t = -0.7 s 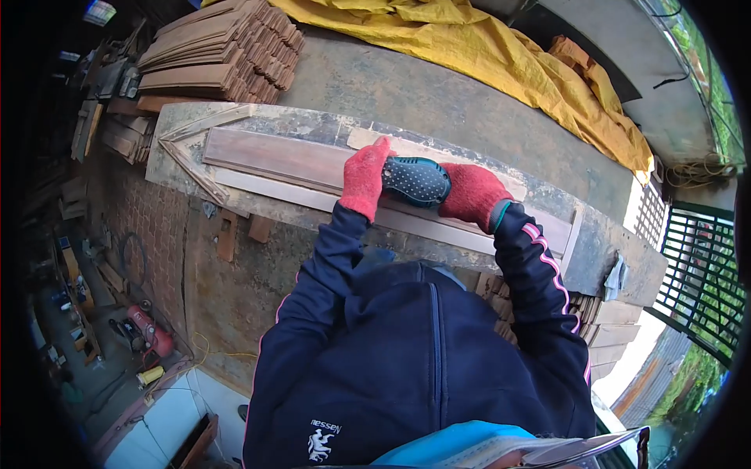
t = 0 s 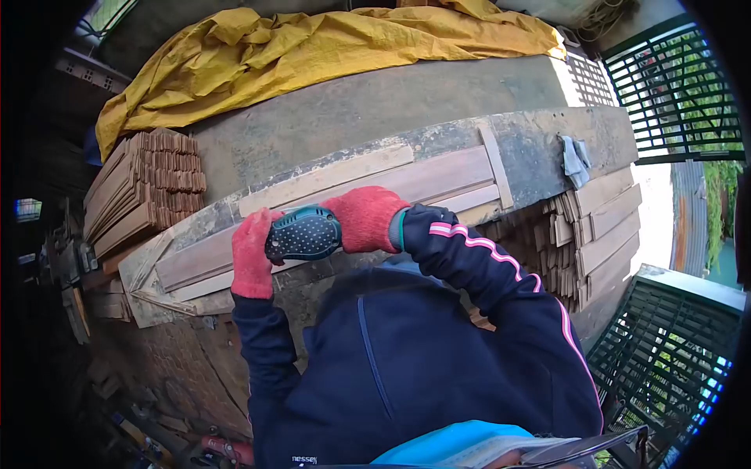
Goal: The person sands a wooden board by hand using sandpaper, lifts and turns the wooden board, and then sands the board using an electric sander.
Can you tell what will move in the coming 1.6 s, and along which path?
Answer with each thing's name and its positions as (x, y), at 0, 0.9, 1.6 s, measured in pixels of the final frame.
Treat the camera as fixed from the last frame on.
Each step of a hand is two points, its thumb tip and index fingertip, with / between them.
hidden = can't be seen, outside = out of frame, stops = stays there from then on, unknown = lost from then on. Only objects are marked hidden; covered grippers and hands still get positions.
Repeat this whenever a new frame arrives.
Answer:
teal and black electric sander: (304, 233) (505, 166) (456, 176)
left hand: (260, 210)/(279, 216) (506, 167)/(486, 143) (337, 259)/(346, 262)
right hand: (349, 239)/(338, 224) (529, 187)/(513, 158) (491, 188)/(472, 161)

